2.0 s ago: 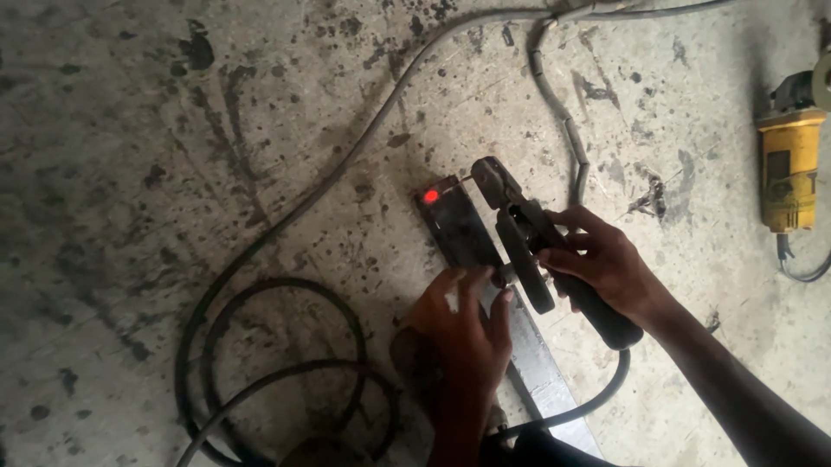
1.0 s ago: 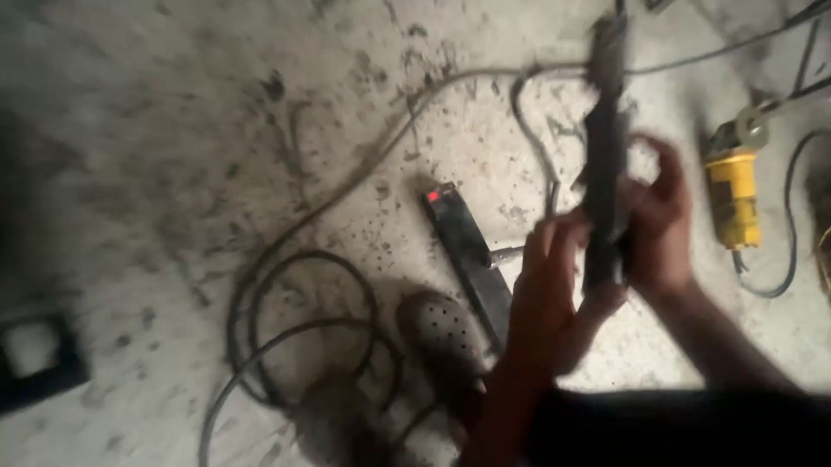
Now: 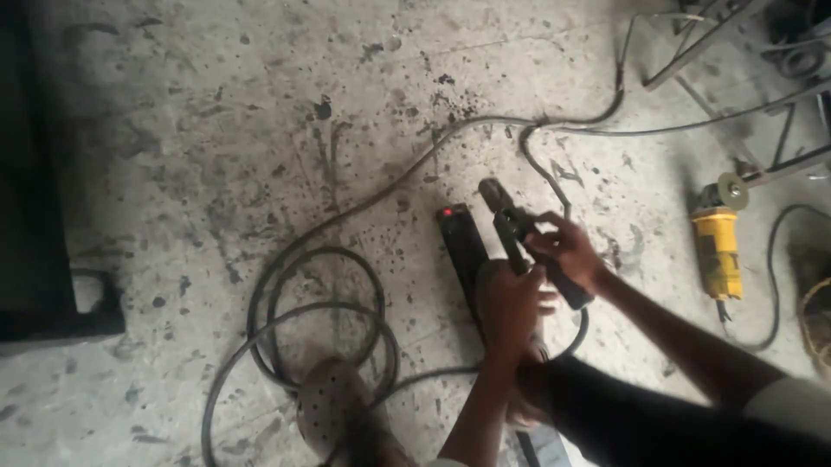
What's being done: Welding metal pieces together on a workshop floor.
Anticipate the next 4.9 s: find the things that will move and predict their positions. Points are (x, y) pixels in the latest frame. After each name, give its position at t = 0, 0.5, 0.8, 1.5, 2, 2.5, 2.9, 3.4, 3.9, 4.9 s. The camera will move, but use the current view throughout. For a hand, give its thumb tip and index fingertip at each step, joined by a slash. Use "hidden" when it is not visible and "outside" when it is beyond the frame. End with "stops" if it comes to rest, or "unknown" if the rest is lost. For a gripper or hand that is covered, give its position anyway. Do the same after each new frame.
black welding electrode holder: (530, 241) (527, 252) (528, 255) (525, 252) (516, 241) (567, 237) (537, 254) (515, 244) (516, 248) (514, 252)
left hand: (543, 269)/(539, 268) (517, 264)/(524, 268) (520, 265)/(526, 270) (514, 268)/(521, 268) (503, 267)/(505, 258) (567, 253)/(550, 266) (526, 273)/(530, 276) (505, 255)/(493, 241) (506, 264)/(485, 241) (504, 261)/(481, 252)
right hand: (535, 242)/(532, 224) (525, 249)/(527, 236) (526, 252)/(528, 237) (519, 248)/(522, 231) (513, 250)/(514, 224) (566, 267)/(579, 203) (543, 285)/(550, 233) (533, 280)/(539, 233) stops

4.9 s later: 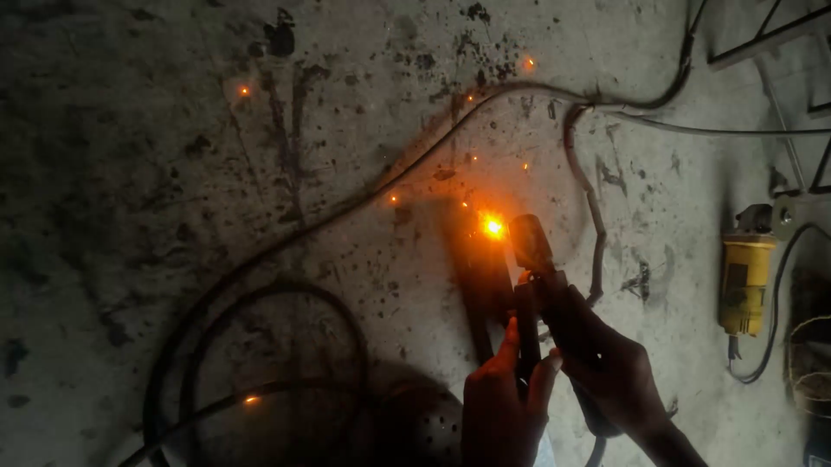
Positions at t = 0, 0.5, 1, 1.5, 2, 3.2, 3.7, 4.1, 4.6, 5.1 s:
right hand: (562, 351)/(578, 289) (556, 346)/(569, 297) (558, 354)/(571, 289) (560, 357)/(578, 291) (559, 357)/(568, 292) (556, 352)/(566, 291) (560, 353)/(576, 295) (555, 352)/(568, 290) (560, 349)/(576, 283) (551, 351)/(561, 287)

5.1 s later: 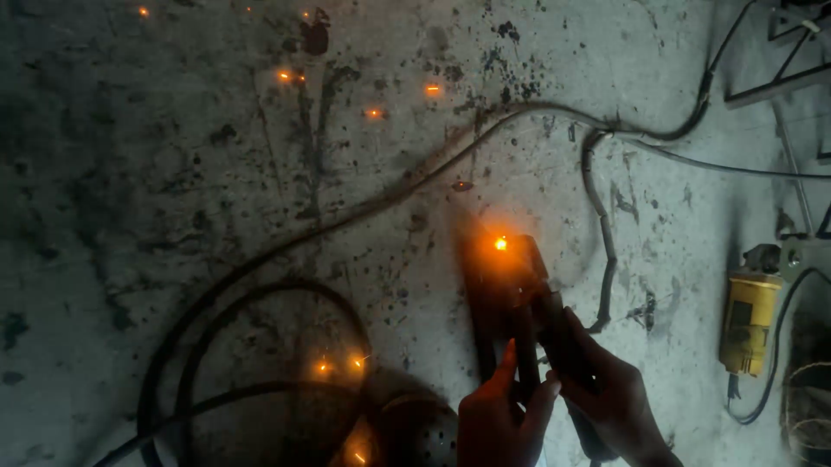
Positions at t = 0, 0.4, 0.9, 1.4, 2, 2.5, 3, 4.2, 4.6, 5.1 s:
right hand: (558, 376)/(573, 311) (563, 375)/(572, 316) (556, 376)/(560, 311) (556, 379)/(568, 317) (555, 375)/(570, 307) (563, 375)/(570, 323) (557, 370)/(568, 310) (561, 371)/(575, 311) (555, 359)/(563, 309) (560, 352)/(564, 296)

